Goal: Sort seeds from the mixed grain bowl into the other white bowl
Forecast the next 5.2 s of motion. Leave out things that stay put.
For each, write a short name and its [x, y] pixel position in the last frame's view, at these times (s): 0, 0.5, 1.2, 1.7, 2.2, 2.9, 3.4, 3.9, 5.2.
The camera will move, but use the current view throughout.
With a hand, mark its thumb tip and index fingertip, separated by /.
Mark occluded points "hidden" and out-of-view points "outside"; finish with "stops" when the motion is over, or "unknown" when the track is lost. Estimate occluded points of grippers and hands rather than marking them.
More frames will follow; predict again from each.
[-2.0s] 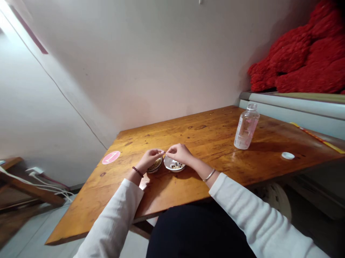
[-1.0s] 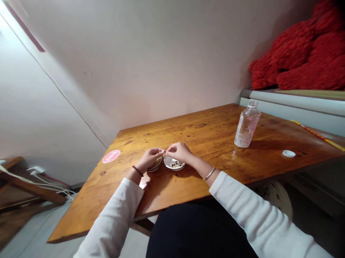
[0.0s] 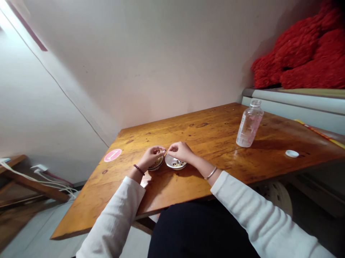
left hand: [167, 152]/[165, 151] [167, 153]/[166, 151] [167, 152]/[167, 151] [158, 153]/[157, 153] stops

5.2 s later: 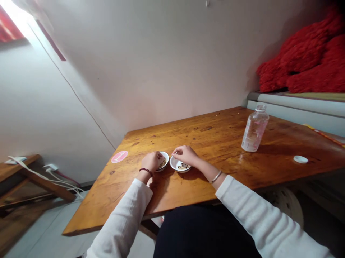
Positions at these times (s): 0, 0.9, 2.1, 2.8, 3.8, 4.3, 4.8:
left hand: [163, 157]/[161, 158] [171, 154]/[170, 151] [171, 154]/[171, 154] [171, 152]/[170, 156] [163, 151]/[160, 155] [165, 159]/[163, 160] [162, 156]/[162, 156]

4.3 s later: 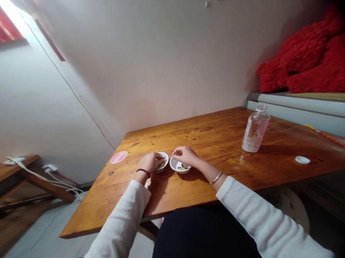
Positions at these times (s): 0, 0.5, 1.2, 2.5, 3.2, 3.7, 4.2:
left hand: [166, 160]/[163, 161] [162, 157]/[162, 157] [171, 155]/[169, 155] [166, 153]/[166, 152] [166, 160]/[163, 161] stops

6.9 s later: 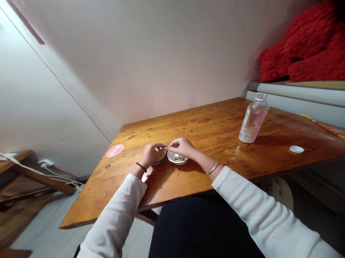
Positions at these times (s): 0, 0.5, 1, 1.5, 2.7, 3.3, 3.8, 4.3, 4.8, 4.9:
left hand: [167, 148]/[167, 148] [167, 148]/[167, 147] [166, 147]/[165, 142] [167, 147]/[165, 142] [167, 148]/[166, 143] [160, 147]/[161, 142] [159, 149]/[158, 150] [152, 144]/[153, 145] [155, 151]/[152, 152] [156, 151]/[153, 153]

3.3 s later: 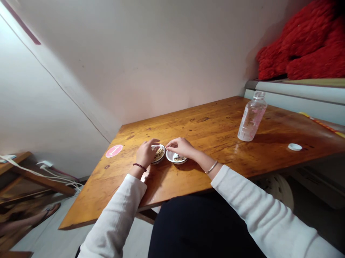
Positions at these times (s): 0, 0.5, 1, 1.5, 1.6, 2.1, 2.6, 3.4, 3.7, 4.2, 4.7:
left hand: [159, 147]/[160, 142] [158, 149]/[158, 150] [151, 144]/[152, 145] [154, 151]/[151, 152] [155, 151]/[152, 153] [159, 145]/[157, 146] [165, 146]/[163, 144] [167, 148]/[164, 145] [163, 144]/[162, 143] [154, 147]/[154, 148] [156, 151]/[156, 152]

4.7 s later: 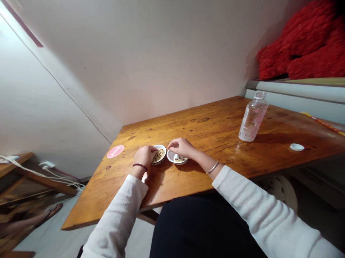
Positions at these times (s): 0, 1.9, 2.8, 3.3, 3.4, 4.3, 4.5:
white bowl of mixed grains: [157, 155] [156, 156] [160, 165] stops
white bowl with a few seeds: [178, 156] [179, 155] [186, 162] stops
left hand: [157, 151]/[157, 152] [149, 146]/[153, 145] [162, 154]/[164, 151] [164, 168]/[165, 163] [163, 169]/[165, 163] [161, 153]/[162, 153] [160, 155]/[161, 152]
right hand: [170, 149]/[168, 150] [178, 142]/[178, 142] [187, 153]/[188, 154] [188, 158]/[188, 157] [187, 159]/[187, 159] [186, 144]/[186, 145] [180, 145]/[179, 145]

